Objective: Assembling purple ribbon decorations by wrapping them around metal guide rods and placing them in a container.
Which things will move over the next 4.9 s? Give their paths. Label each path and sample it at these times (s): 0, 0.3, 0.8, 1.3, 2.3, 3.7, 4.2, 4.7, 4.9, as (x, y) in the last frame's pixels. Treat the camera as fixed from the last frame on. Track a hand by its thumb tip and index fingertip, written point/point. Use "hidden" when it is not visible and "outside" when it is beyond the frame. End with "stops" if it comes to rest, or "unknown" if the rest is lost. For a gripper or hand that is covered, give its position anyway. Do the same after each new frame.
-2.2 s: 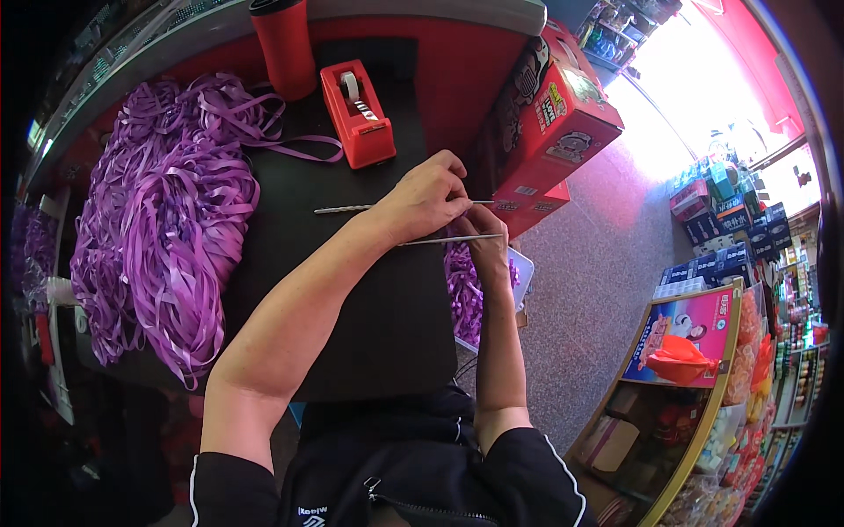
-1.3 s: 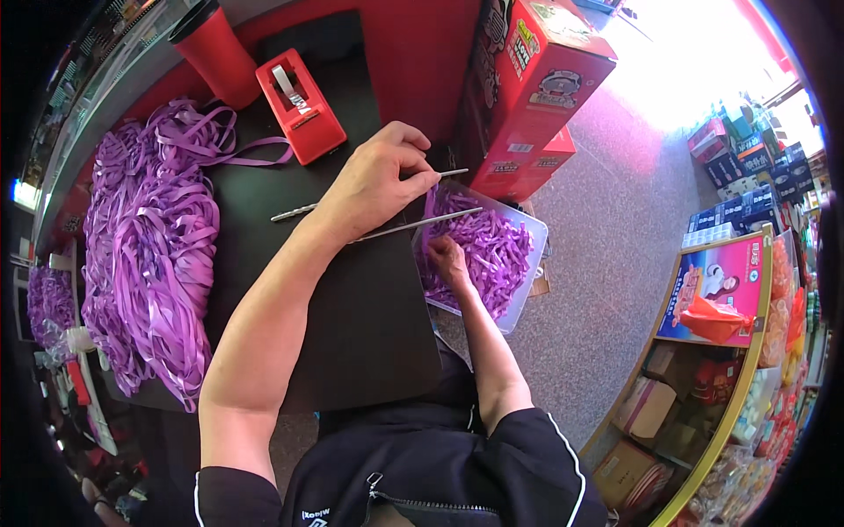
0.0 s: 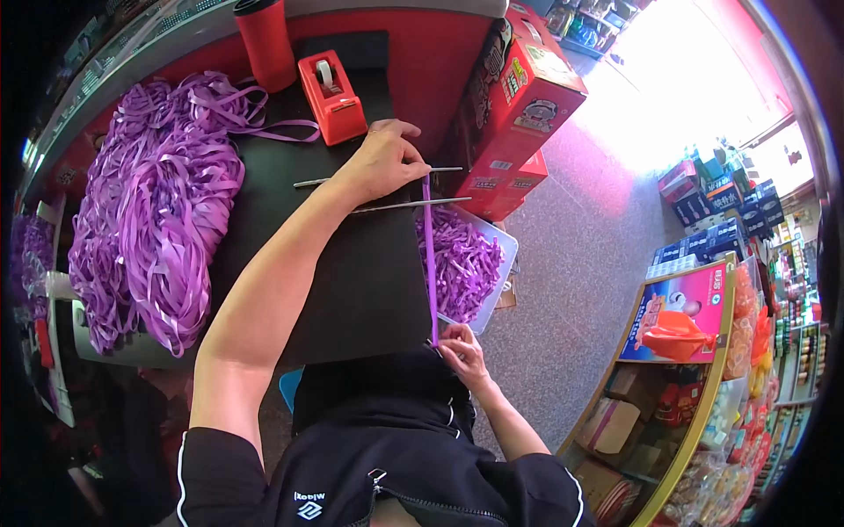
purple ribbon strip: (430, 257) (443, 276) (454, 280) (465, 286) (458, 283) (426, 167) (430, 204) (441, 234) (443, 234)
right hand: (440, 351)/(438, 344) (463, 388)/(458, 381) (475, 409)/(481, 397) (494, 414)/(508, 394) (485, 403)/(488, 393) (449, 93)/(422, 94) (454, 245)/(436, 236) (511, 310)/(474, 288) (525, 309)/(487, 278)

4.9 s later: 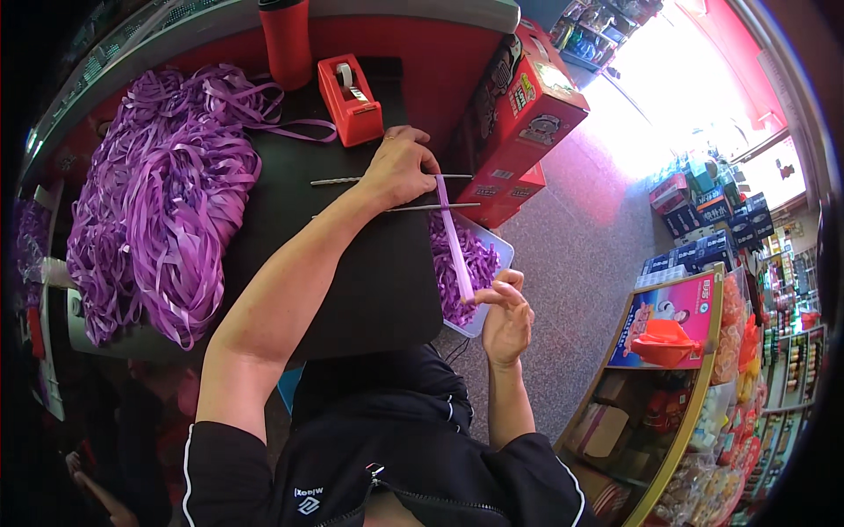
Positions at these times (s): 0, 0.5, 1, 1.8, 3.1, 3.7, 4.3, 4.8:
purple ribbon strip: (452, 237) (448, 169) (440, 194) (439, 196) hidden (447, 195) stops
black smartphone: (376, 71) (376, 71) (376, 71) (376, 71) (376, 71) (376, 71) (540, 107) (644, 156)
right hand: (528, 308)/(494, 279) (519, 123)/(484, 96) (468, 148)/(447, 138) (488, 212)/(458, 215) (468, 156)/(457, 150) (405, 73)/(410, 75) (419, 66)/(431, 75) (638, 185)/(635, 180)

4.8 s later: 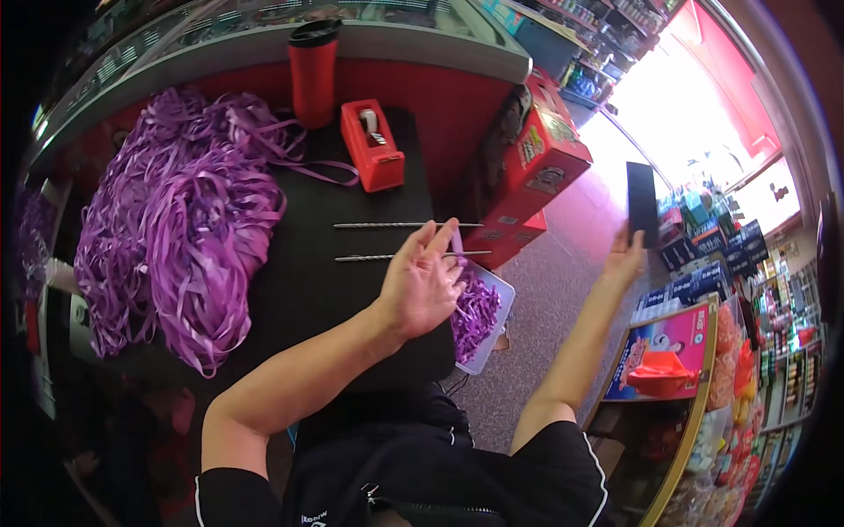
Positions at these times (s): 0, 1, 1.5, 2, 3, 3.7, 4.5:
left hand: (425, 222)/(460, 224) (427, 225)/(460, 222) (430, 220)/(460, 220) (433, 214)/(463, 217) (432, 210)/(468, 216) (435, 213)/(470, 210) (434, 210)/(468, 208)
right hand: (635, 230)/(632, 225) (503, 222)/(496, 230) (388, 131)/(391, 145) (400, 121)/(408, 132) (408, 146)/(411, 153) (405, 160)/(408, 167) (406, 160)/(408, 164)

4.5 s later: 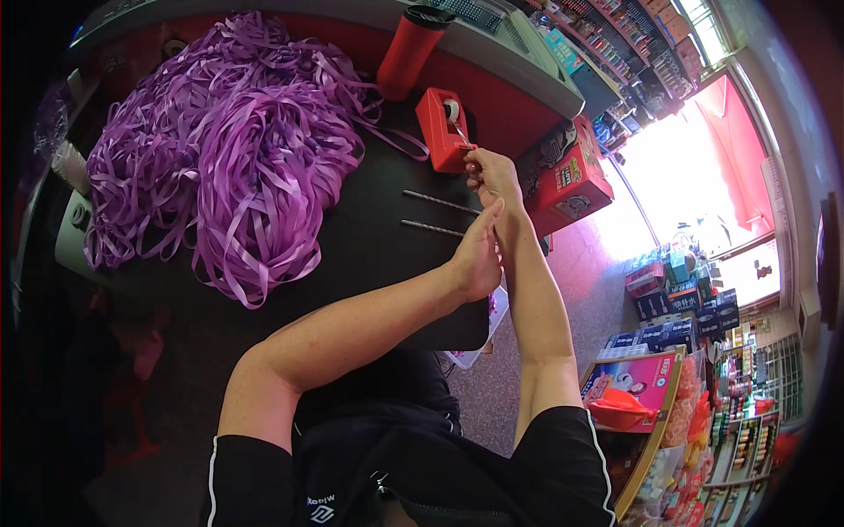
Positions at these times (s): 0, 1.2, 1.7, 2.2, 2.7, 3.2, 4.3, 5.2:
small piece of clear tape: (466, 141) (503, 221) hidden hidden hidden hidden hidden hidden
left hand: (496, 202)/(519, 209) (503, 224)/(500, 224) (501, 227)/(494, 229) (498, 226)/(496, 229) (491, 220)/(489, 211) unknown
right hand: (468, 154)/(468, 158) (510, 222)/(506, 232) (517, 227)/(507, 238) (528, 231)/(516, 227) (513, 227)/(508, 229) (500, 235)/(501, 241) (492, 238)/(473, 225) (508, 237)/(504, 240)

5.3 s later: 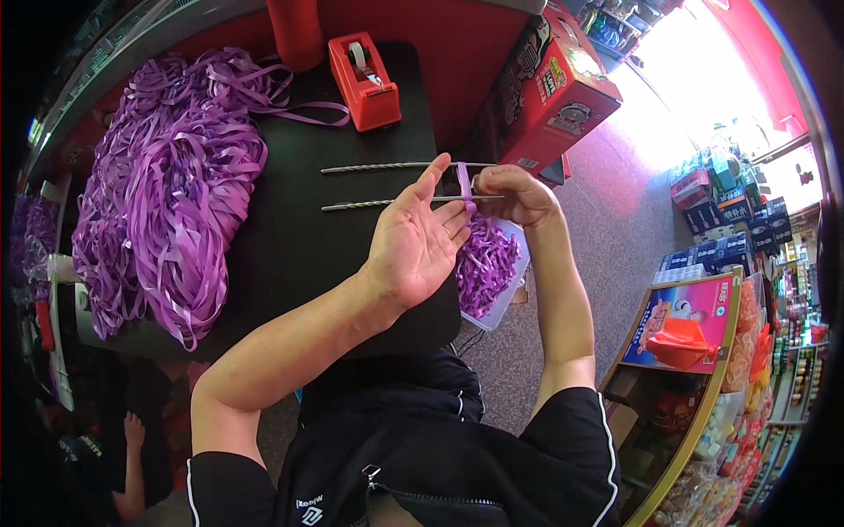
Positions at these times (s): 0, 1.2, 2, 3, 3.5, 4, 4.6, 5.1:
right hand: (489, 179)/(484, 184) (479, 180)/(474, 184) (453, 203)/(448, 206) (469, 188)/(475, 177) (476, 184)/(480, 176) (460, 163)/(469, 163) (471, 181)/(483, 180) (462, 176)/(473, 174)

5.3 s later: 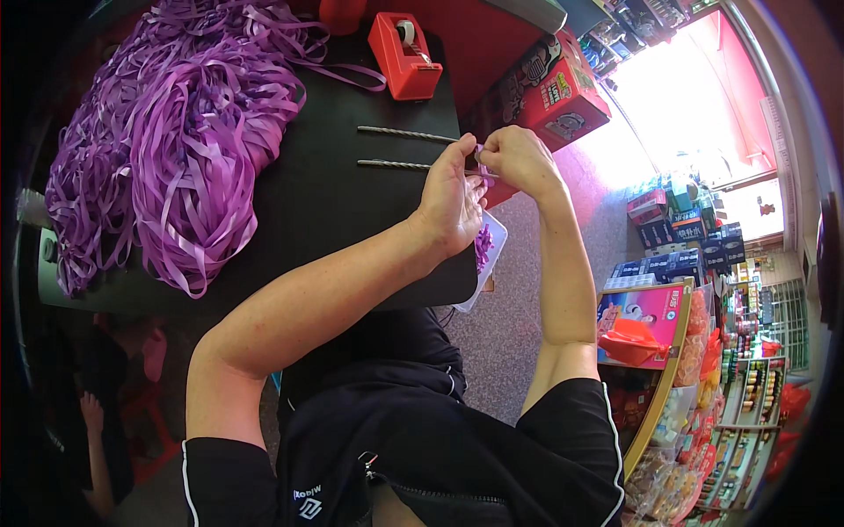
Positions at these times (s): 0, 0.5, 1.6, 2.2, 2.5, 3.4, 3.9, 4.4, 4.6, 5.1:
purple ribbon strip: (481, 162) (482, 163) (479, 164) (464, 166) (466, 169) (490, 176) hidden hidden hidden hidden
right hand: (487, 159)/(494, 160) (492, 168)/(492, 168) (476, 160)/(469, 166) (481, 150)/(466, 140) (474, 158)/(467, 146) (497, 154)/(490, 152) (498, 188)/(496, 183) (570, 191)/(563, 180) (499, 127)/(487, 118) (199, 110)/(222, 104)

